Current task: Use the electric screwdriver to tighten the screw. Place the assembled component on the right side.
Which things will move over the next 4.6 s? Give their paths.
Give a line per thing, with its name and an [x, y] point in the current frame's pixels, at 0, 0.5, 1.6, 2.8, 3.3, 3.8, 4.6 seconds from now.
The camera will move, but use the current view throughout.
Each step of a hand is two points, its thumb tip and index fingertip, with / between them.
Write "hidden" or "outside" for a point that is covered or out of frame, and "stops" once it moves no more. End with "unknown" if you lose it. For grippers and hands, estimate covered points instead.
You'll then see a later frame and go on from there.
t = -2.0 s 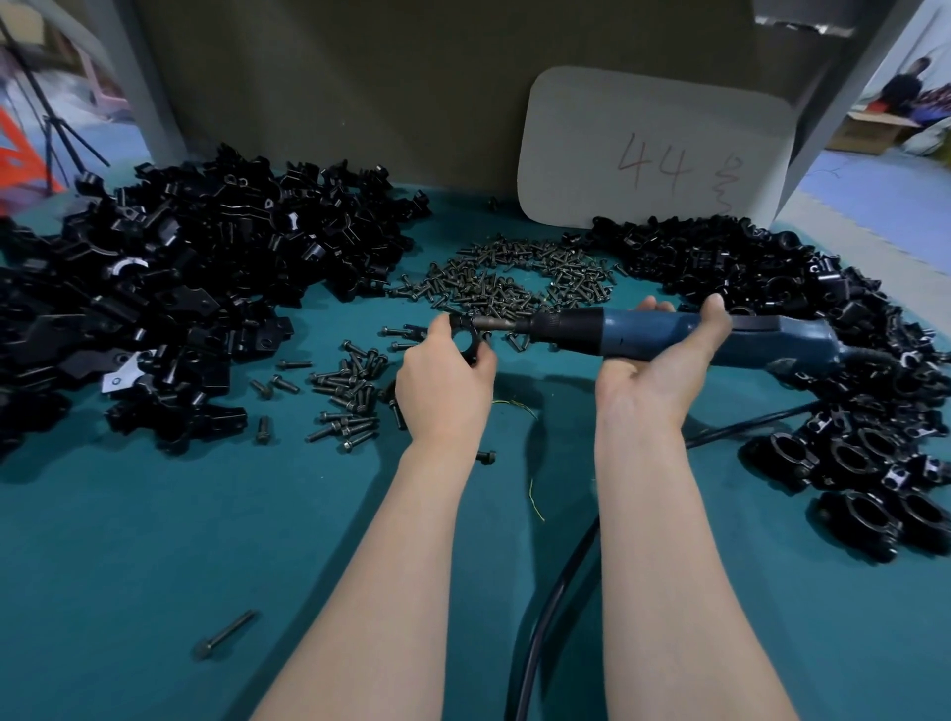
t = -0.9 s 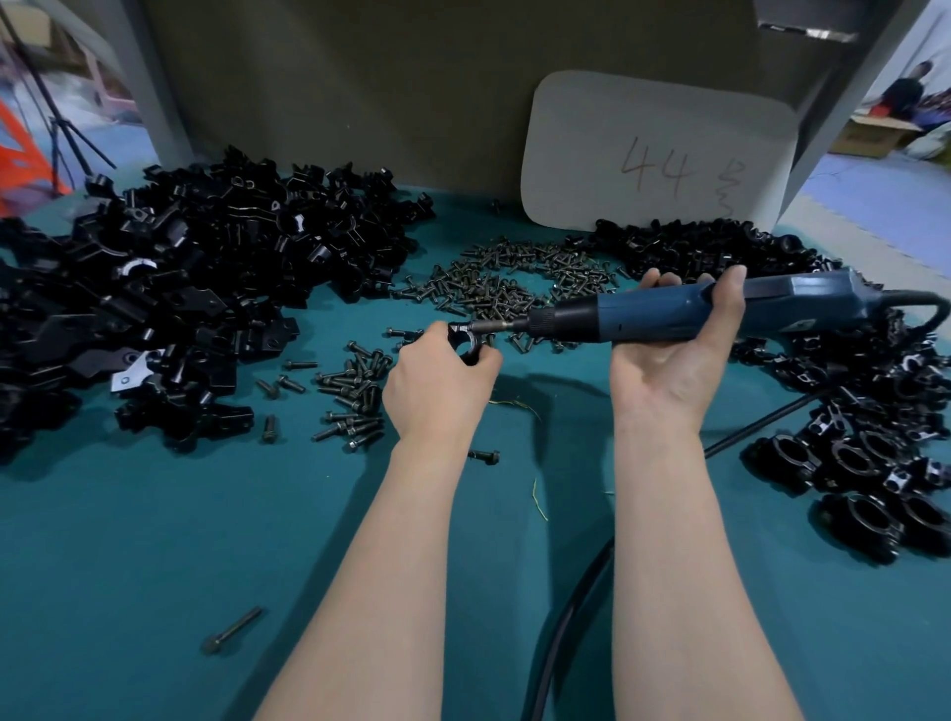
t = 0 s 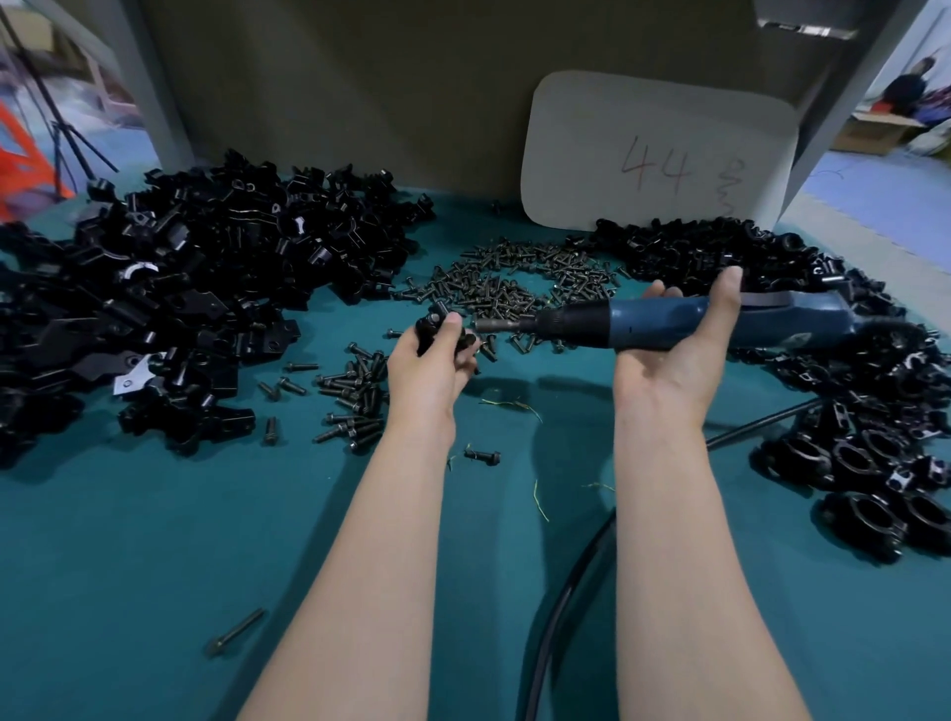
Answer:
blue electric screwdriver: [676, 323] [667, 324] [658, 305] [656, 298] [628, 363] [594, 399] [626, 379]
black ring clamp assembly: [443, 333] [434, 329] [416, 332] [432, 337] [488, 295] [689, 321] hidden
left hand: [455, 319]/[457, 325] [455, 308]/[458, 317] [434, 307]/[440, 322] [448, 326]/[442, 345] [515, 294]/[495, 274] [712, 322]/[691, 281] [734, 327]/[763, 316]
right hand: [716, 269]/[698, 282] [701, 275]/[688, 287] [650, 261]/[667, 266] [667, 258]/[651, 263] [603, 337]/[690, 312] [718, 356]/[699, 343] [809, 338]/[797, 319]

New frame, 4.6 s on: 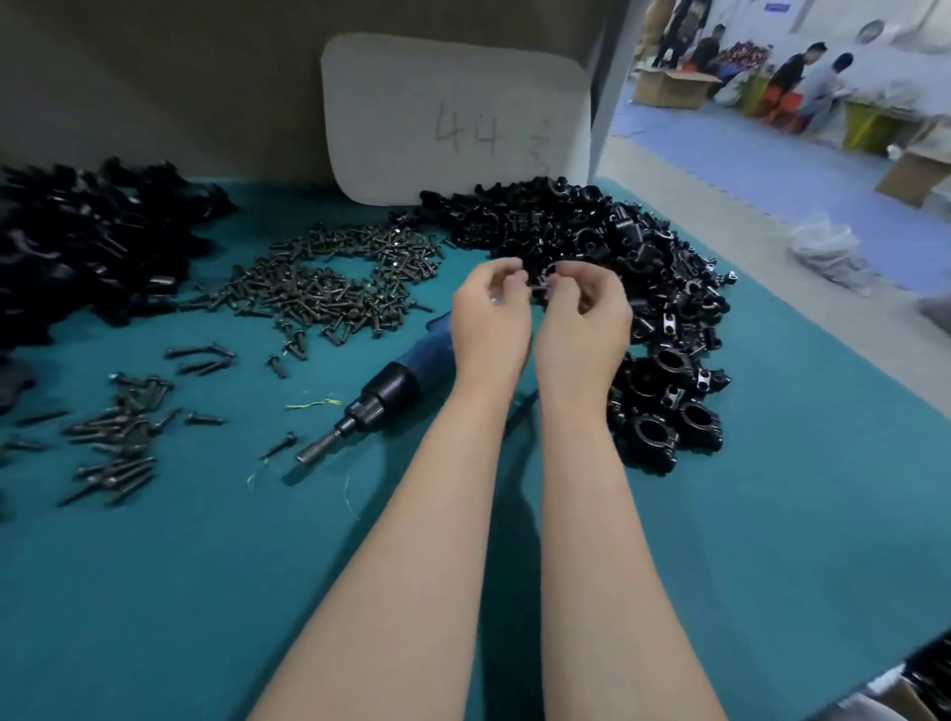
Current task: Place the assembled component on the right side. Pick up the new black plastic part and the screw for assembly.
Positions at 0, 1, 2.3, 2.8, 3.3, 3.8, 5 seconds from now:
black plastic clamp half: [539, 285] [171, 273] [480, 241] [252, 313] [236, 336] [257, 309] [248, 312]
black plastic clamp half: hidden hidden [575, 239] [291, 310] [269, 320] [310, 296] [290, 281]
left hand: [511, 284]/[529, 269] [128, 227]/[150, 248] [472, 232]/[476, 235] [229, 283]/[263, 273] [186, 283]/[246, 287] [257, 295]/[272, 295] [276, 309]/[256, 278]
right hand: [568, 284]/[556, 267] [125, 259]/[187, 225] [559, 222]/[583, 219] [294, 285]/[272, 292] [236, 324]/[239, 301] [272, 278]/[292, 277] [287, 280]/[292, 262]

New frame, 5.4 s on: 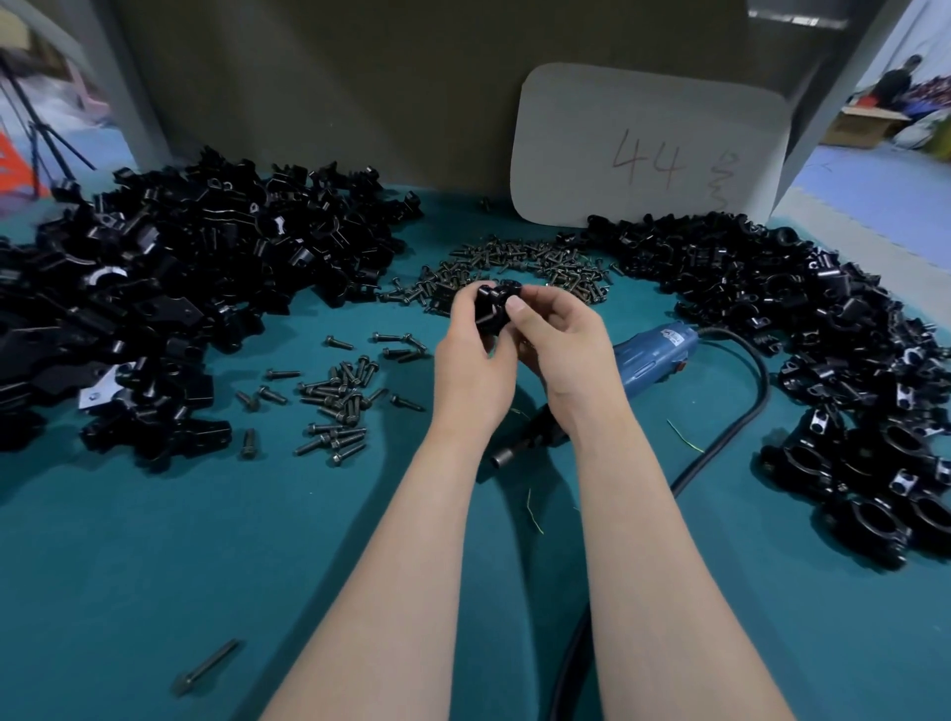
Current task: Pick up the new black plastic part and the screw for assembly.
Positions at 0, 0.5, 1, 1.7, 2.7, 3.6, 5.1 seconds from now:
black plastic clamp half: [484, 309] [470, 313] [433, 322] [438, 326] [446, 333] [454, 328] [404, 308]
black plastic clamp half: [505, 302] [488, 312] [442, 318] [447, 321] [455, 330] [463, 327] [419, 311]
metal screw: hidden hidden hidden [502, 311] [469, 312] [462, 317] hidden
left hand: [505, 322]/[498, 283] [487, 322]/[479, 290] [459, 311]/[453, 308] [460, 313]/[450, 315] [464, 313]/[436, 316] [472, 325]/[444, 315] [411, 295]/[410, 297]
right hand: [507, 303]/[509, 292] [489, 307]/[491, 298] [514, 326]/[510, 302] [507, 309]/[500, 299] [468, 308]/[461, 290] [474, 310]/[468, 300] [457, 379]/[463, 356]

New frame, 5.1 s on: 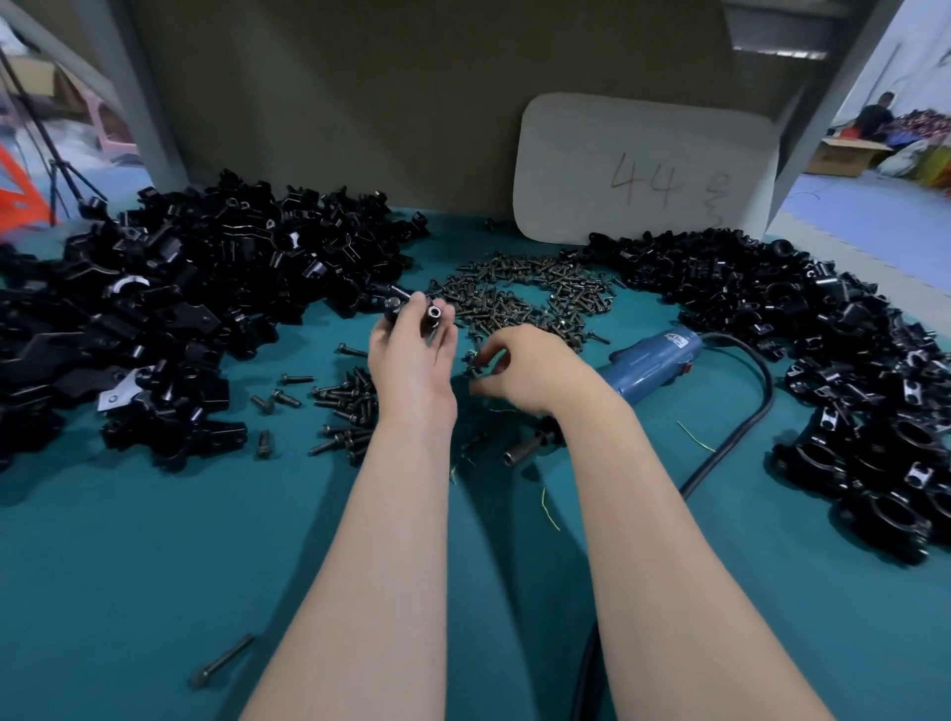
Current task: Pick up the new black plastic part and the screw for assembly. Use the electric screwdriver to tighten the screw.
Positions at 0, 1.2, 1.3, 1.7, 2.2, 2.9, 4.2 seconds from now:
black plastic clamp half: [416, 312] [457, 322] [457, 322] [462, 319] [459, 318] [474, 323] [450, 318]
black plastic clamp half: [431, 315] [467, 319] [467, 319] [473, 316] [468, 315] [484, 320] [468, 321]
metal screw: [473, 372] [499, 332] [500, 331] [501, 323] [494, 321] [509, 322] hidden
left hand: [423, 299]/[422, 301] [482, 311]/[477, 313] [483, 310]/[483, 314] [487, 295]/[483, 303] [480, 304]/[488, 313] [497, 302]/[502, 316] [471, 308]/[475, 316]
right hand: [469, 382]/[473, 360] [506, 324]/[505, 320] [505, 323]/[506, 321] [501, 306]/[500, 340] [499, 314]/[492, 317] [514, 304]/[522, 334] [584, 363]/[652, 339]

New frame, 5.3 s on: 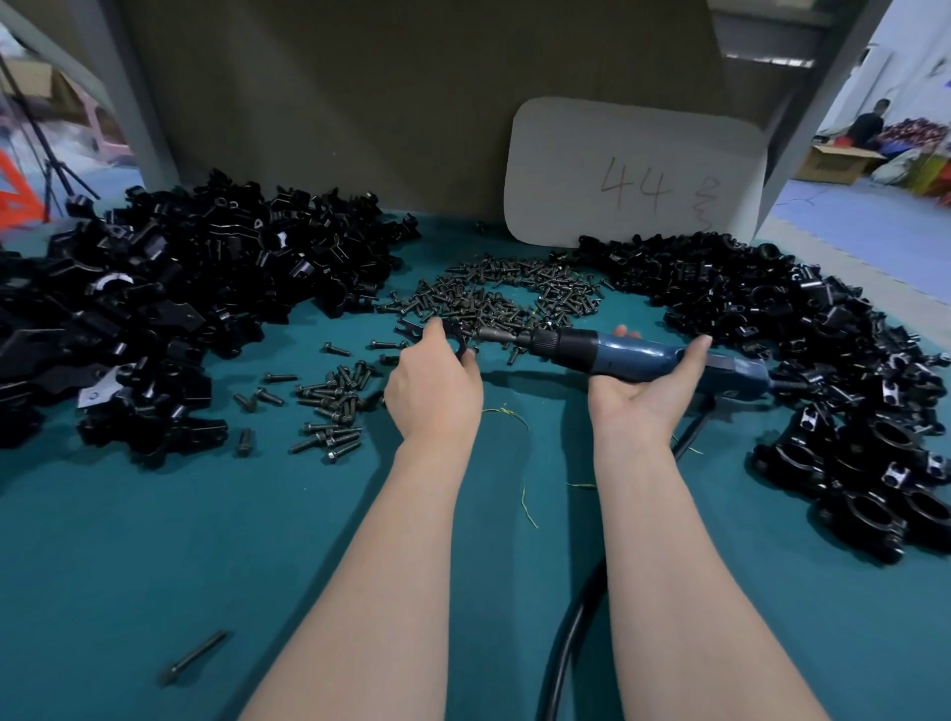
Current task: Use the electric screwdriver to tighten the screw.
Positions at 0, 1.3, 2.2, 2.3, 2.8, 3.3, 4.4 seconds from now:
blue electric screwdriver: [639, 358] [633, 356] [635, 347] [636, 347] [653, 340] [648, 330] [619, 339]
black plastic clamp half: [450, 337] [451, 340] [452, 342] [452, 343] [449, 352] [424, 323] [415, 322]
black plastic clamp half: [461, 340] [465, 341] [466, 343] [463, 345] [461, 355] [438, 323] [430, 321]
left hand: [460, 343]/[422, 308] [468, 342]/[440, 340] [469, 343]/[449, 353] [469, 346]/[446, 358] [474, 352]/[449, 369] [447, 317]/[444, 318] [439, 306]/[394, 295]
right hand: [694, 323]/[663, 331] [686, 323]/[652, 327] [683, 314]/[644, 320] [683, 313]/[645, 317] [703, 303]/[660, 311] [723, 303]/[668, 293] [679, 309]/[630, 304]

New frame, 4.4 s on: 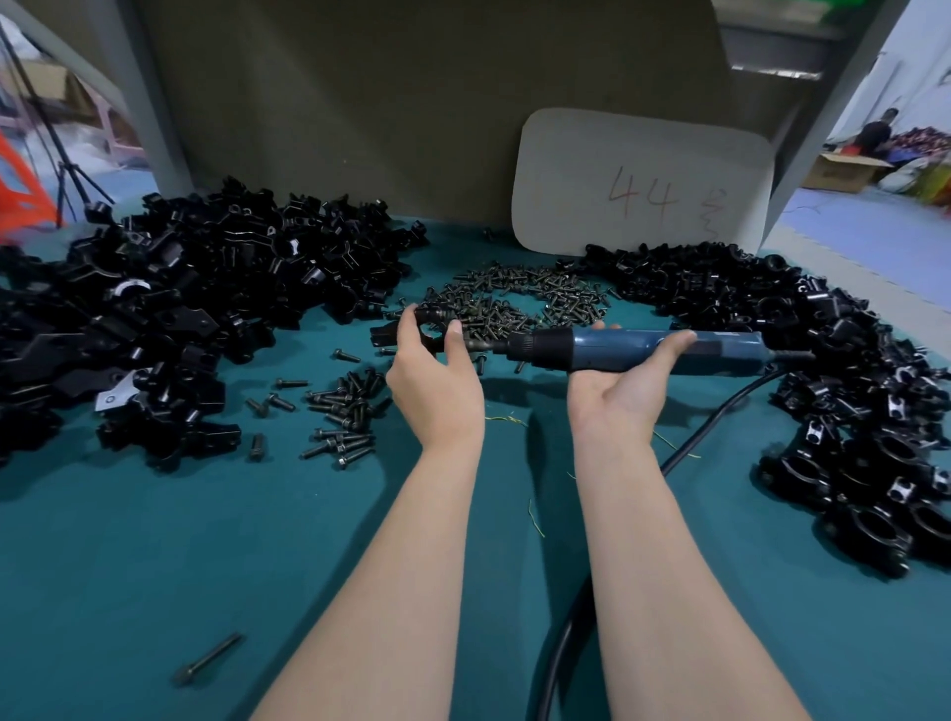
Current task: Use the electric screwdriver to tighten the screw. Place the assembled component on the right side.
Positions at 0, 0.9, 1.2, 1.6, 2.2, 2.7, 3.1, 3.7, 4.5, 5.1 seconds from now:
blue electric screwdriver: [627, 351] [629, 356] [629, 356] [634, 351] [673, 325] [687, 323] [689, 319] [697, 306] [616, 383] [641, 383]
black plastic clamp half: [425, 330] [433, 332] [433, 332] [439, 339] [458, 352] [472, 354] [472, 352] [470, 360] [548, 316] [797, 430]
black plastic clamp half: [440, 330] [448, 332] [448, 332] [452, 342] [470, 353] [483, 355] [482, 353] [477, 359] [557, 313] [803, 435]
left hand: [449, 315]/[405, 303] [459, 317]/[421, 306] [460, 319]/[420, 305] [457, 322]/[414, 307] [481, 335]/[465, 364] [494, 338]/[477, 369] [494, 334]/[477, 364] [486, 353]/[466, 394] [565, 320]/[546, 296] [749, 427]/[764, 433]
right hand: [686, 322]/[637, 316] [685, 330]/[640, 327] [686, 331]/[641, 327] [691, 329]/[634, 318] [729, 298]/[672, 288] [695, 287]/[696, 294] [698, 285]/[701, 292] [693, 277]/[708, 255] [604, 353]/[630, 341] [809, 366]/[793, 357]

